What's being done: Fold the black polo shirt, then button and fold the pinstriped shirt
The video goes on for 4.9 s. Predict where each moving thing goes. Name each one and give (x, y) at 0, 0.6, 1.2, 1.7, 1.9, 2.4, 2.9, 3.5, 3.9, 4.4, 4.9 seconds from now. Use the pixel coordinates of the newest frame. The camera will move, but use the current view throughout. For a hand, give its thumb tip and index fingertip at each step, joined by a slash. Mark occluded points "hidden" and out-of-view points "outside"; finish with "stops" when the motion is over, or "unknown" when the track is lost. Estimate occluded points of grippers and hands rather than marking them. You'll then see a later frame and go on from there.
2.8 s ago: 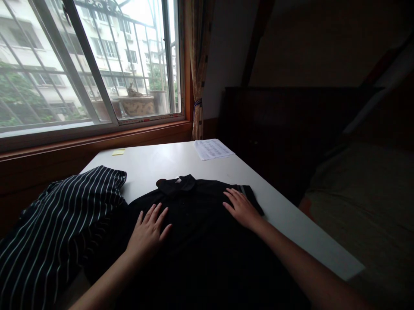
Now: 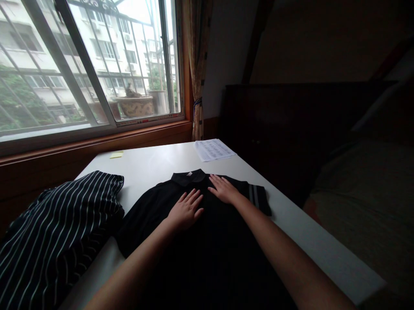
black polo shirt: (202, 232) (202, 235) (202, 236) (203, 236) (204, 236) (204, 235) (204, 232) (203, 239) (203, 240) (204, 243) (204, 244)
left hand: (204, 211)/(205, 197) (203, 211)/(204, 197) (204, 211)/(204, 198) (169, 205)/(167, 193) (150, 195)/(149, 187) (143, 194)/(141, 194) (136, 191)/(137, 192) (198, 221)/(194, 203) (182, 221)/(175, 203) (182, 231)/(180, 210) (177, 220)/(170, 205)
right hand: (209, 189)/(209, 178) (246, 183)/(247, 174) (233, 191)/(233, 182) (236, 191)/(235, 182) (236, 191)/(235, 182) (236, 191)/(235, 181) (236, 190)/(235, 180) (196, 210)/(197, 195) (227, 208)/(227, 194) (225, 220)/(223, 202) (227, 211)/(228, 200)

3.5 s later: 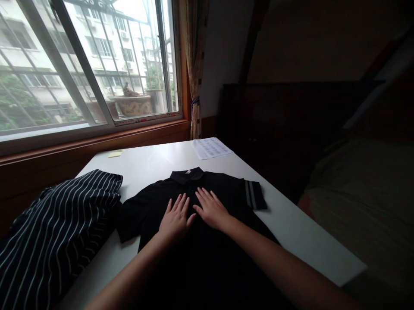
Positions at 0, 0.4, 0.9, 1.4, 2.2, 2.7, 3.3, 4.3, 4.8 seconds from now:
black polo shirt: (200, 232) (200, 233) (201, 236) (201, 237) (201, 237) (203, 250) (204, 246) stops
left hand: (196, 216)/(191, 199) (180, 216)/(174, 199) (180, 225)/(179, 206) (176, 215)/(169, 201) (177, 208)/(176, 195) (181, 226)/(177, 208) (179, 203)/(173, 191) (191, 207)/(194, 203) (229, 203)/(229, 195)
right hand: (194, 206)/(194, 191) (223, 203)/(223, 189) (221, 214)/(219, 198) (223, 206)/(224, 195) (200, 196)/(201, 187) (207, 209)/(206, 198) (206, 193)/(209, 182) unknown

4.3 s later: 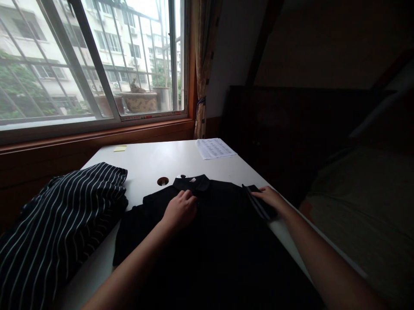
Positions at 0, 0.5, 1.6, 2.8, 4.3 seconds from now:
left hand: (194, 204)/(197, 201) (231, 203)/(231, 195) (220, 184)/(219, 184) (219, 198)/(219, 189) (226, 193)/(227, 181)

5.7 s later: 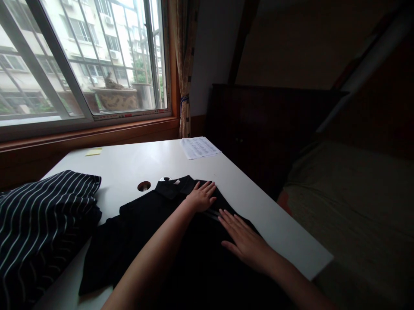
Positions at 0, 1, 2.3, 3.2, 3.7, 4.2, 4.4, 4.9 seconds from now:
left hand: (217, 199)/(219, 188) (209, 237)/(213, 219) (207, 237)/(211, 219) (207, 237)/(211, 219) (207, 237)/(212, 219) (207, 236)/(212, 221) (204, 234)/(210, 219) (198, 228)/(202, 214)
right hand: (223, 244)/(218, 218) (207, 205)/(207, 191) (212, 213)/(211, 197) (202, 188)/(203, 178) (221, 187)/(217, 178) (221, 211)/(218, 198) (221, 212)/(218, 198) (214, 228)/(212, 221)

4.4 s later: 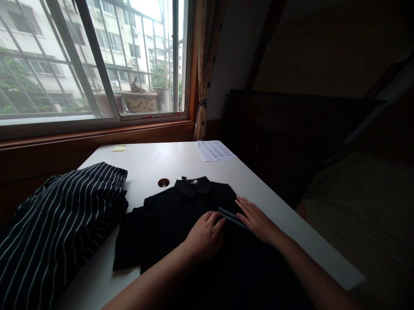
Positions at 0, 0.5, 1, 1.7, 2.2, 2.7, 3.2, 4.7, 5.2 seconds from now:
left hand: (222, 234)/(228, 220) (216, 228)/(220, 214) (216, 227)/(219, 213) (217, 229)/(224, 210) (219, 230)/(224, 218) (221, 232)/(226, 217) (222, 236)/(229, 221) stops
right hand: (238, 215)/(234, 201) (232, 229)/(230, 222) (229, 222)/(226, 223) (230, 223)/(225, 223) (230, 213)/(225, 209) (219, 197)/(220, 185) (226, 183)/(226, 173) (214, 189)/(215, 180) (226, 205)/(224, 192)

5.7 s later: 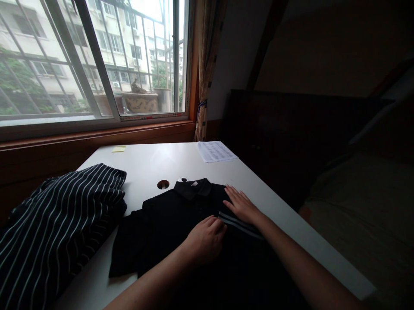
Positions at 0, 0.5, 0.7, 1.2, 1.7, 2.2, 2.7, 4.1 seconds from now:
black polo shirt: (204, 250) (204, 251) (203, 251) (204, 252) (203, 254) (203, 253) (206, 254) (208, 257)
left hand: (224, 242)/(229, 229) (223, 239)/(229, 228) (223, 239)/(229, 228) (222, 239)/(229, 229) (223, 239)/(229, 228) (222, 240)/(228, 230) (202, 218)/(198, 207) (184, 205)/(181, 193)
right hand: (225, 202)/(224, 188) (228, 192)/(226, 181) (232, 208)/(228, 195) (244, 216)/(239, 200) (251, 202)/(247, 190) (219, 204)/(216, 192) (219, 204)/(218, 191) (214, 203)/(205, 194)

